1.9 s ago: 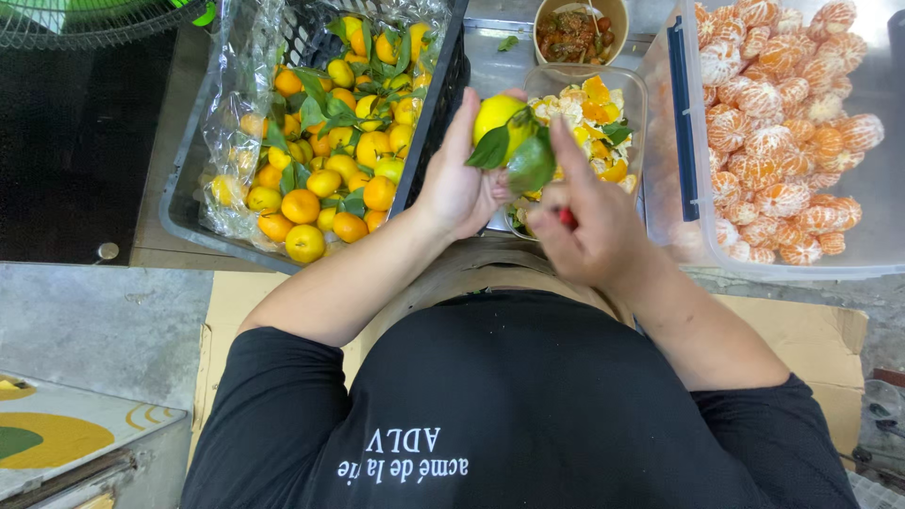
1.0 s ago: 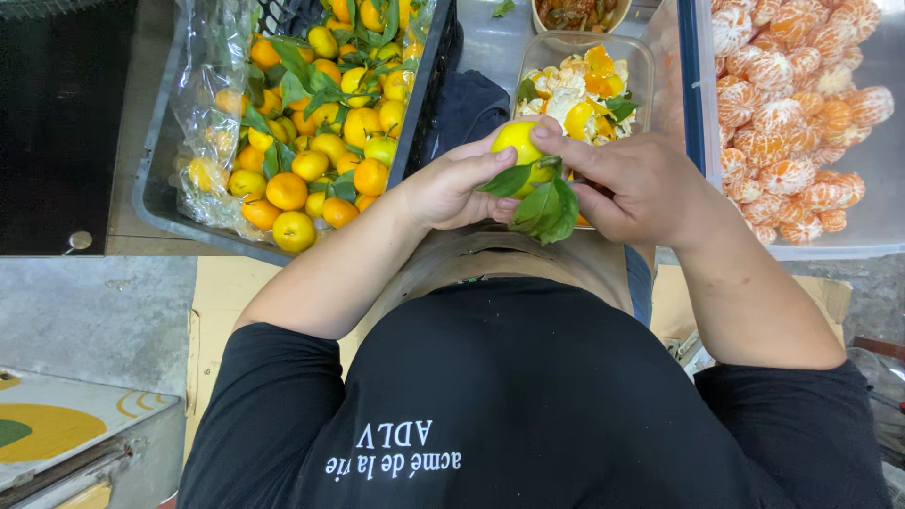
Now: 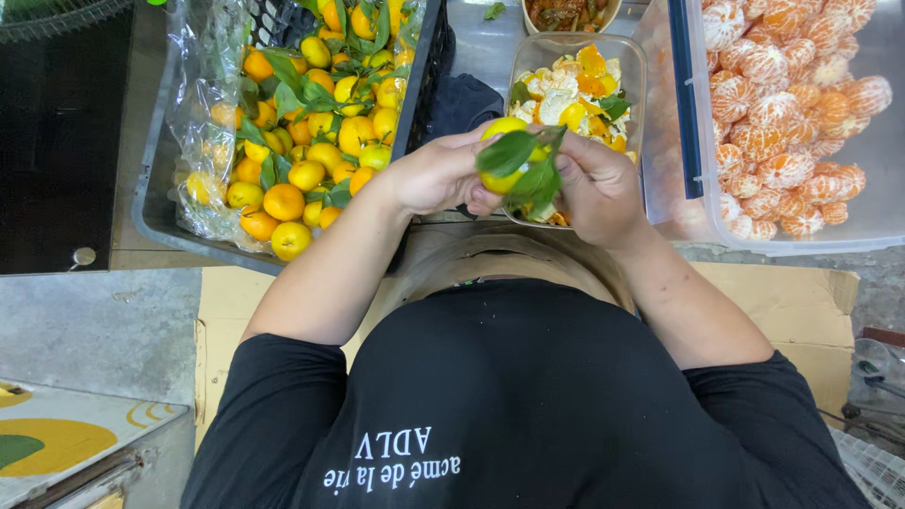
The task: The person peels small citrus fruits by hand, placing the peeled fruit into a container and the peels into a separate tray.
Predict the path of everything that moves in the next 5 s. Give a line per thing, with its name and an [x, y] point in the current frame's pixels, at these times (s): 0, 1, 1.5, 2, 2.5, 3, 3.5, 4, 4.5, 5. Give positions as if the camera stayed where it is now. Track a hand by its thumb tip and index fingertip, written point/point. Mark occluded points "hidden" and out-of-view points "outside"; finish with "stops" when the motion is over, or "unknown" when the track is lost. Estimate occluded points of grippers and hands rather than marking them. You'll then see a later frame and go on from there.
yellow-green mandarin: [505, 153] [509, 136] [513, 140] [511, 128] [538, 139] [529, 157] [507, 145] [506, 126] [515, 167] [518, 154]
left hand: [492, 137]/[535, 134] [536, 183]/[504, 96] [537, 186]/[503, 114] [511, 162]/[517, 86] [524, 163]/[531, 115] [503, 163]/[535, 136] [504, 151]/[525, 113] [498, 116]/[519, 93] [510, 151]/[528, 131] [534, 178]/[510, 130]
right hand: [565, 156]/[545, 130] [555, 174]/[558, 108] [552, 146]/[544, 107] [602, 134]/[595, 102] [573, 152]/[562, 108] [594, 117]/[573, 103] [670, 106]/[653, 93] [562, 161]/[559, 106] [579, 123]/[563, 98] [557, 165]/[547, 111]

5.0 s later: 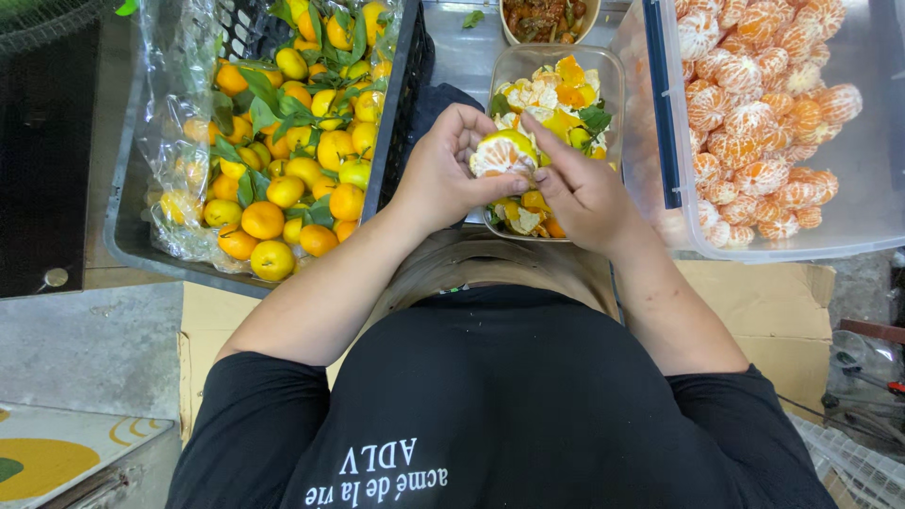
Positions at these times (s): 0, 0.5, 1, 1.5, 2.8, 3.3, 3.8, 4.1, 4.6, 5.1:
yellow-green mandarin: [503, 158] [500, 160] [507, 161] [489, 148] [490, 140] [493, 131] [509, 170] [498, 144] [499, 137] [612, 80]
small red-handled knife: hidden hidden [573, 224] [584, 217] hidden hidden hidden hidden hidden [548, 162]
left hand: [520, 182]/[494, 134] [515, 180]/[490, 141] [508, 182]/[505, 134] [496, 155]/[492, 124] [513, 152]/[510, 117] [486, 146]/[506, 96] [490, 163]/[518, 149] [482, 141]/[497, 127] [482, 141]/[490, 126] [604, 117]/[607, 61]
right hand: [543, 169]/[531, 115] [538, 173]/[528, 125] [566, 143]/[544, 126] [598, 134]/[587, 114] [541, 159]/[523, 132] [590, 139]/[586, 99] [563, 139]/[550, 99] [539, 179]/[522, 132] [530, 160]/[515, 128] [545, 179]/[553, 172]

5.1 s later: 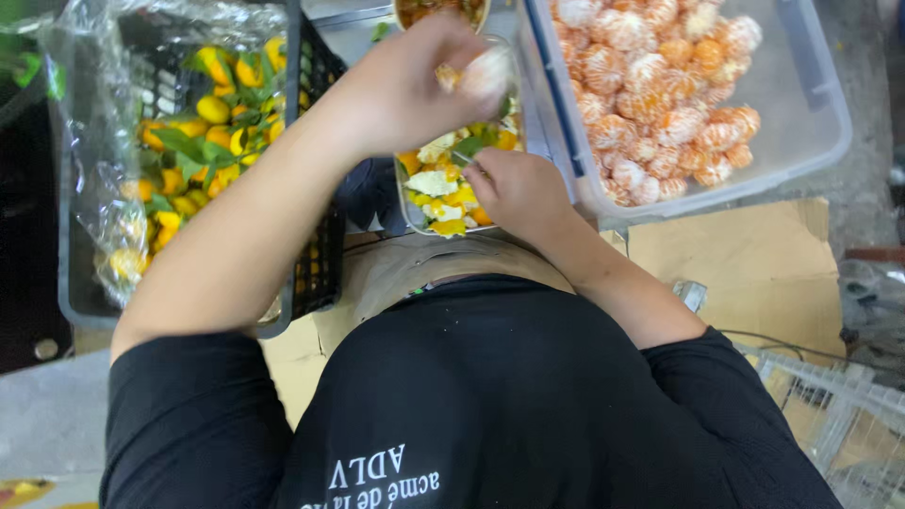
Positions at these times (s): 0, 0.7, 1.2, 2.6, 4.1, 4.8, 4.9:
small red-handled knife: [465, 160] [469, 185] hidden [520, 105] hidden [390, 180] [396, 183]
orange mandarin: hidden hidden hidden [499, 116] [361, 128] [373, 175] [372, 184]
left hand: [486, 109]/[475, 57] [464, 222]/[454, 212] unknown
right hand: [465, 177]/[474, 168] [465, 200]/[471, 187] [512, 180]/[511, 165] [533, 123]/[543, 120] [496, 129]/[513, 125] [405, 184]/[357, 150] [413, 186]/[362, 160]

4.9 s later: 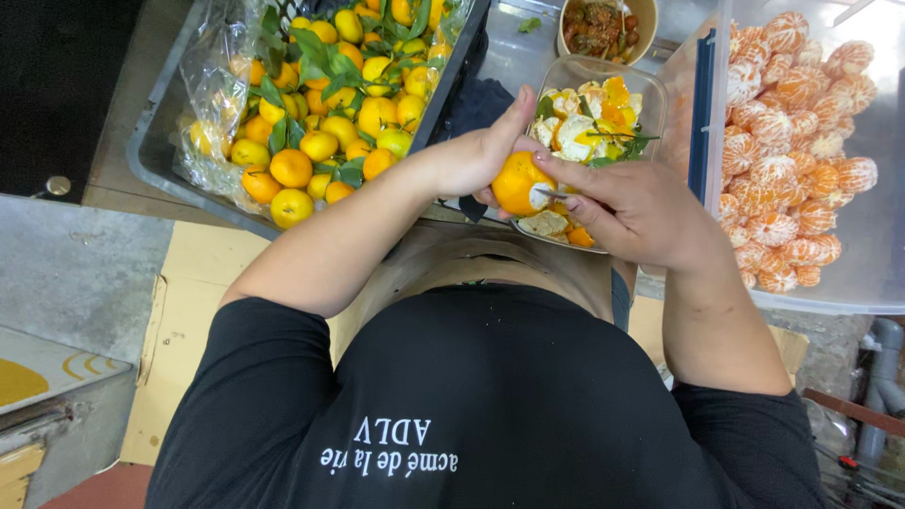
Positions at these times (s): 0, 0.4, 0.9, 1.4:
orange mandarin: [522, 184] [539, 164] [536, 190] [539, 150]
left hand: [527, 91]/[549, 184] [530, 93]/[561, 149] [555, 141]/[564, 177] [531, 101]/[558, 148]
right hand: [571, 203]/[538, 161] [569, 172]/[557, 139] [619, 129]/[616, 98] [605, 180]/[590, 125]

